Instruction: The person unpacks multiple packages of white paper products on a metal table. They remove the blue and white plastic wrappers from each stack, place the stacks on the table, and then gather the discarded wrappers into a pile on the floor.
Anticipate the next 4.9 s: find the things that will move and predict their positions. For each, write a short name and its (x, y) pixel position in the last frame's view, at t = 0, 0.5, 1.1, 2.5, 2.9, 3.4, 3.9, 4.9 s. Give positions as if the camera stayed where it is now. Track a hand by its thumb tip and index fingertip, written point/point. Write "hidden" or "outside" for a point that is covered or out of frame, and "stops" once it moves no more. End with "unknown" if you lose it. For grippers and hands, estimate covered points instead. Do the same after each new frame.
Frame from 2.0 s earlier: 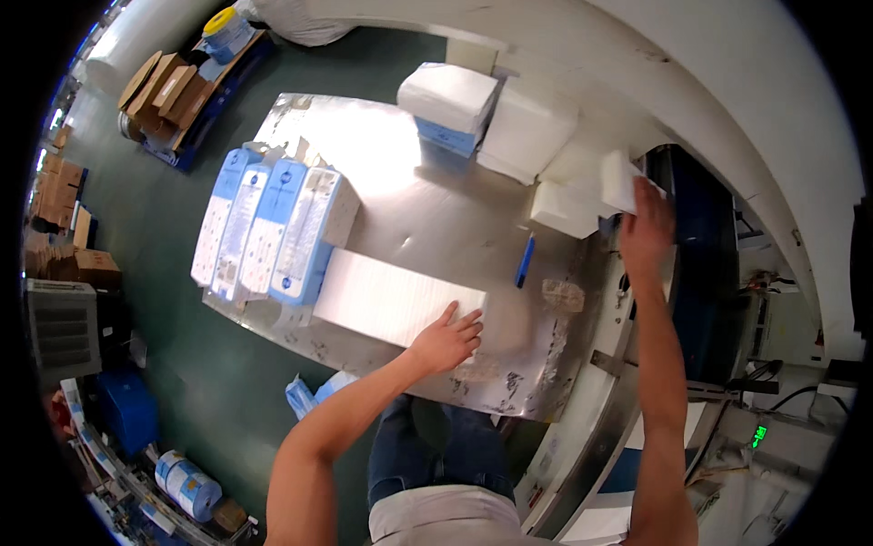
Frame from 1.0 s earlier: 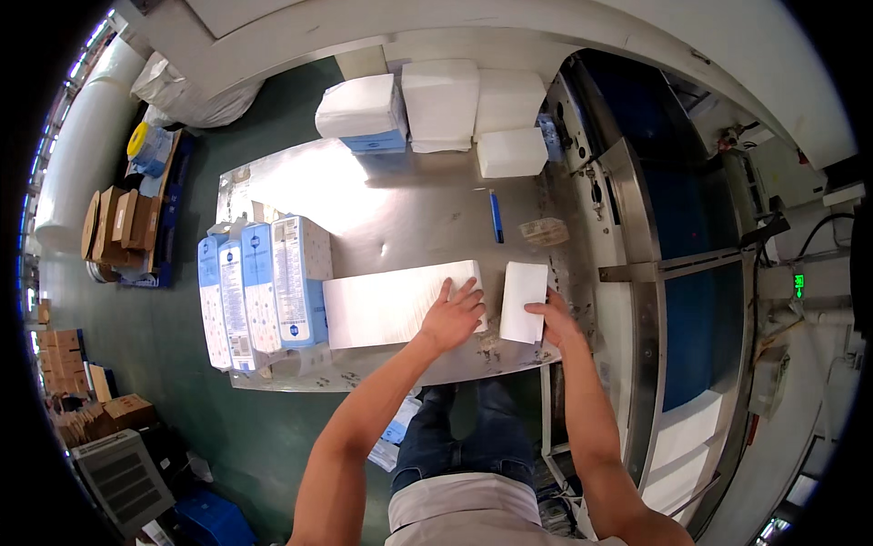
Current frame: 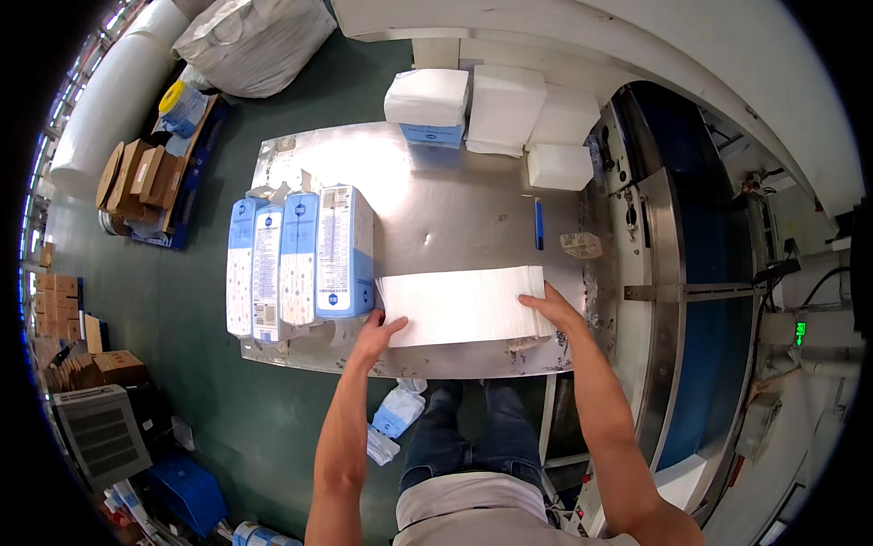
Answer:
long white paper stack: (460, 306) (484, 329) (600, 337) (698, 485) hidden hidden hidden hidden
blue and white plastic wrapper: (342, 251) (342, 251) (342, 251) (342, 251) (350, 251) (440, 316) (439, 339) (470, 352)
long white paper stack: hidden hidden hidden hidden hidden hidden (444, 342) (463, 330)
left hand: (404, 320)/(394, 312) (419, 353)/(408, 325) (502, 358)/(491, 329) (421, 309)/(399, 293) (370, 281)/(357, 283) (433, 335)/(413, 336) (401, 360)/(386, 330) (444, 363)/(431, 349)
right hand: (519, 297)/(526, 279) (540, 347)/(556, 316) (623, 368)/(653, 335) (540, 434)/(539, 419) (475, 390)/(474, 379) (449, 320)/(459, 319) (476, 343)/(480, 323) (494, 347)/(497, 336)

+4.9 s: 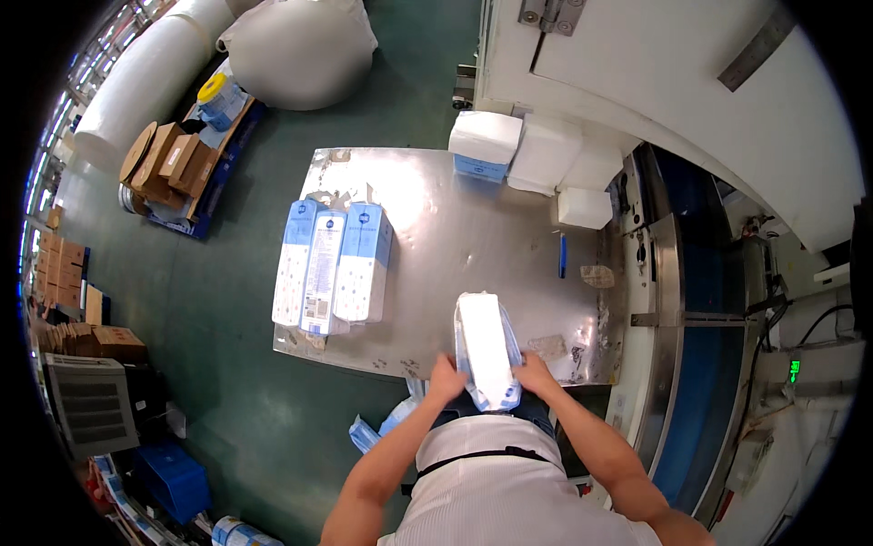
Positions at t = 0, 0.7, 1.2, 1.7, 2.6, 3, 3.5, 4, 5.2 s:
blue and white plastic wrapper: (491, 363) (499, 323) (510, 312) (492, 321) (491, 324) (496, 319) (491, 319) (492, 310) (407, 419)
long white paper stack: (484, 344) (499, 305) (496, 314) (488, 354) (499, 362) (501, 360) (500, 363) (498, 359) (463, 443)
left hand: (464, 372)/(451, 360) (469, 355)/(479, 356) (478, 255)/(465, 242) (451, 342)/(433, 333) (435, 361)/(417, 343) (437, 321)/(440, 319) (426, 317)/(429, 314) (442, 293)/(442, 293) (452, 474)/(436, 470)
right hand: (512, 361)/(514, 352) (520, 338)/(510, 342) (530, 349)/(503, 377) (515, 356)/(532, 348) (531, 357)/(541, 325) (531, 358)/(537, 328) (529, 354)/(537, 332) (531, 355)/(538, 329) (485, 418)/(478, 380)

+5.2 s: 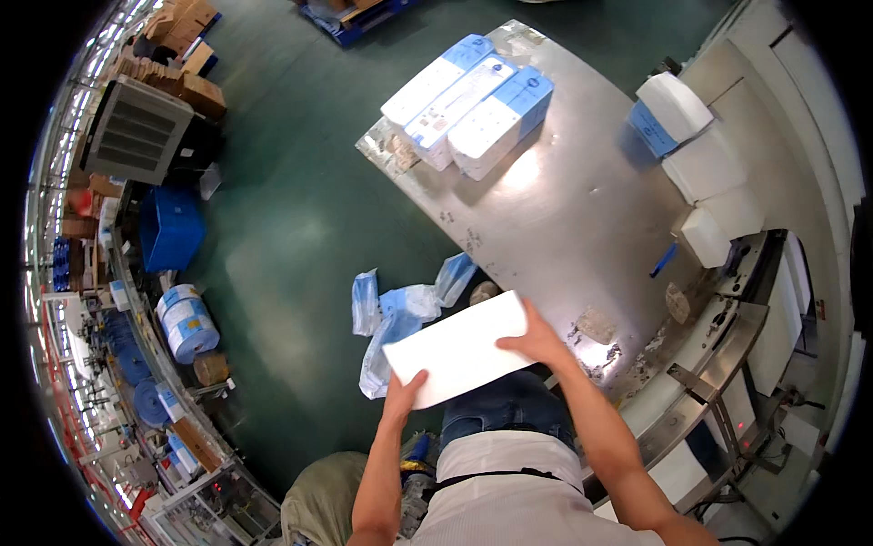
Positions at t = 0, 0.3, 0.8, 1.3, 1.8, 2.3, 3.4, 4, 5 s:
small white paper stack: (705, 238) (705, 238) (705, 238) (705, 238) (705, 238) (705, 238) (694, 226) (693, 234) (598, 264)
long white paper stack: (460, 349) (544, 286) (551, 271) (543, 271) (535, 272) (547, 218) (535, 194) (535, 199) (537, 209)
left hand: (424, 372)/(412, 358) (506, 287)/(482, 242) (504, 276)/(494, 230) (496, 280)/(492, 237) (499, 276)/(493, 241) (503, 206)/(489, 183) (567, 271)/(573, 263) (580, 270)/(576, 267) (498, 208)/(489, 188)
right hand: (500, 340)/(520, 302) (577, 302)/(605, 280) (575, 316)/(613, 290) (563, 309)/(603, 284) (557, 315)/(584, 296) (579, 263)/(600, 261) (685, 261)/(705, 228) (699, 256)/(702, 231) (586, 253)/(603, 264)

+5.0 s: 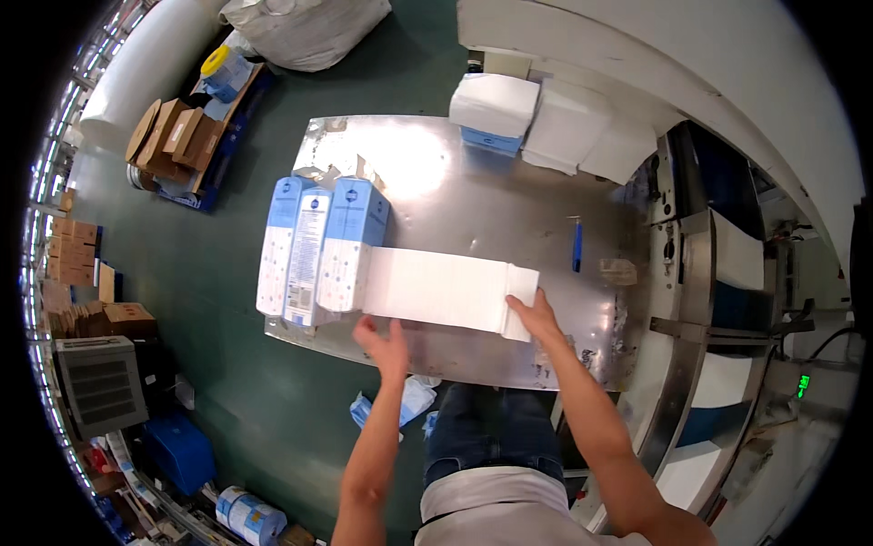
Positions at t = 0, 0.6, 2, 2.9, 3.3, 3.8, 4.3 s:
small white paper stack: (520, 302) (541, 300) (564, 310) (555, 323) (550, 336) (553, 338) (555, 343)
long white paper stack: (436, 289) (461, 294) (473, 313) (473, 320) (475, 334) (476, 331) (480, 339)
left hand: (401, 320)/(382, 308) (409, 312)/(388, 296) (420, 348)/(407, 321) (420, 333)/(410, 311) (428, 340)/(412, 319) (427, 334)/(409, 311) (436, 339)/(422, 320)
right hand: (503, 299)/(527, 289) (523, 304)/(534, 279) (539, 349)/(566, 306) (532, 340)/(545, 307) (534, 346)/(553, 307) (535, 354)/(556, 302) (532, 342)/(551, 317)

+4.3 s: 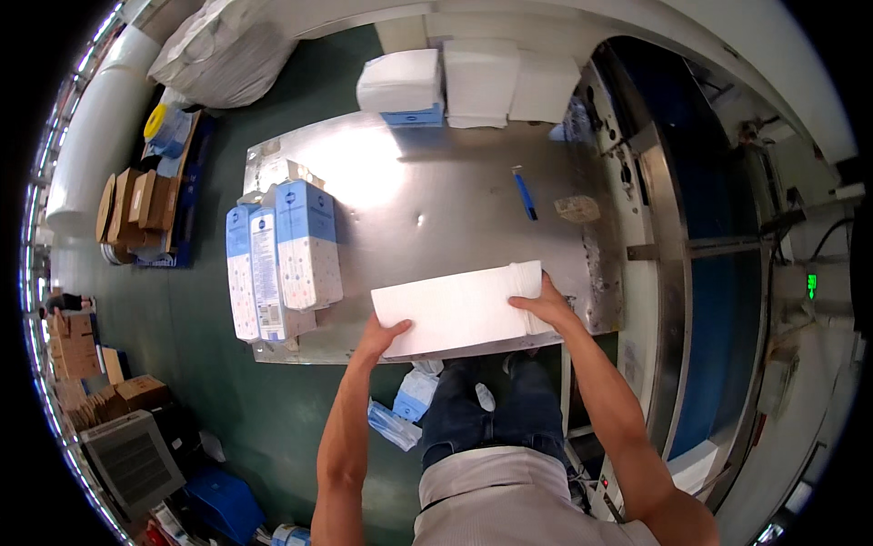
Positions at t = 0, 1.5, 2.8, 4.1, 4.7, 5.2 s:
long white paper stack: (454, 310) (706, 430) hidden hidden hidden hidden
blue and white plastic wrapper: (307, 244) (307, 244) (428, 268) (455, 301) (431, 260) (424, 255)
long white paper stack: hidden hidden hidden (444, 294) (402, 271) (395, 273)
left hand: (412, 321)/(397, 306) (579, 387)/(576, 370) (427, 288)/(413, 298) (416, 294)/(405, 280) (415, 323)/(422, 317) (410, 323)/(411, 324)
right hand: (508, 301)/(525, 272) (653, 375)/(653, 367) (442, 292)/(455, 289) (469, 285)/(466, 268) (488, 290)/(481, 291) (429, 286)/(437, 283)

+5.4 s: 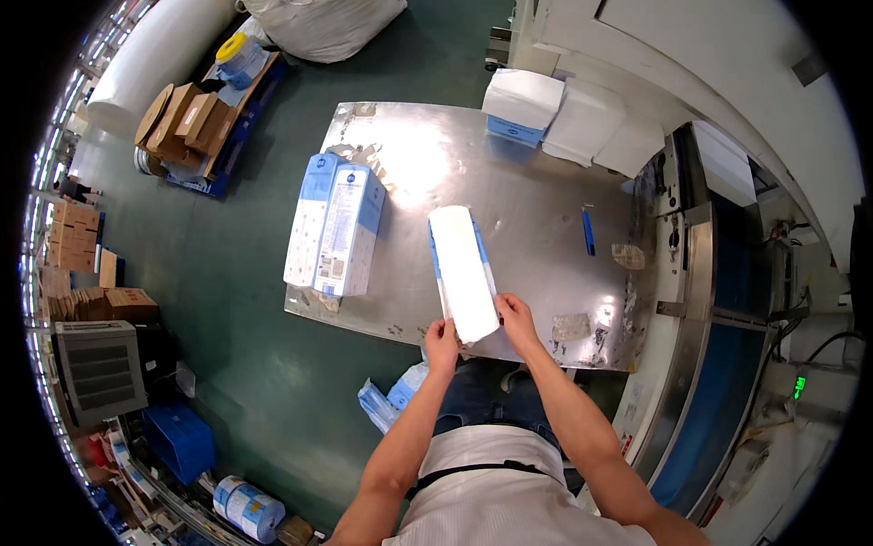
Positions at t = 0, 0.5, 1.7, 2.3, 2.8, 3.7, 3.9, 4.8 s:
blue and white plastic wrapper: (476, 270) (476, 276) (490, 301) (488, 293) (485, 290) (406, 442) (407, 433) hidden
long white paper stack: (462, 274) (468, 288) (496, 342) (494, 344) (488, 336) (458, 449) (457, 437) (503, 320)
left hand: (451, 319)/(454, 324) (451, 317)/(447, 316) (437, 299)/(439, 278) (440, 279)/(441, 278) (447, 338)/(433, 326) (432, 474)/(421, 466) (428, 459)/(411, 452) (451, 327)/(442, 321)
right hand: (495, 297)/(491, 303) (496, 304)/(503, 307) (530, 334)/(544, 324) (532, 333)/(546, 322) (522, 328)/(537, 308) (480, 437)/(460, 381) (487, 429)/(470, 370) (548, 322)/(558, 294)

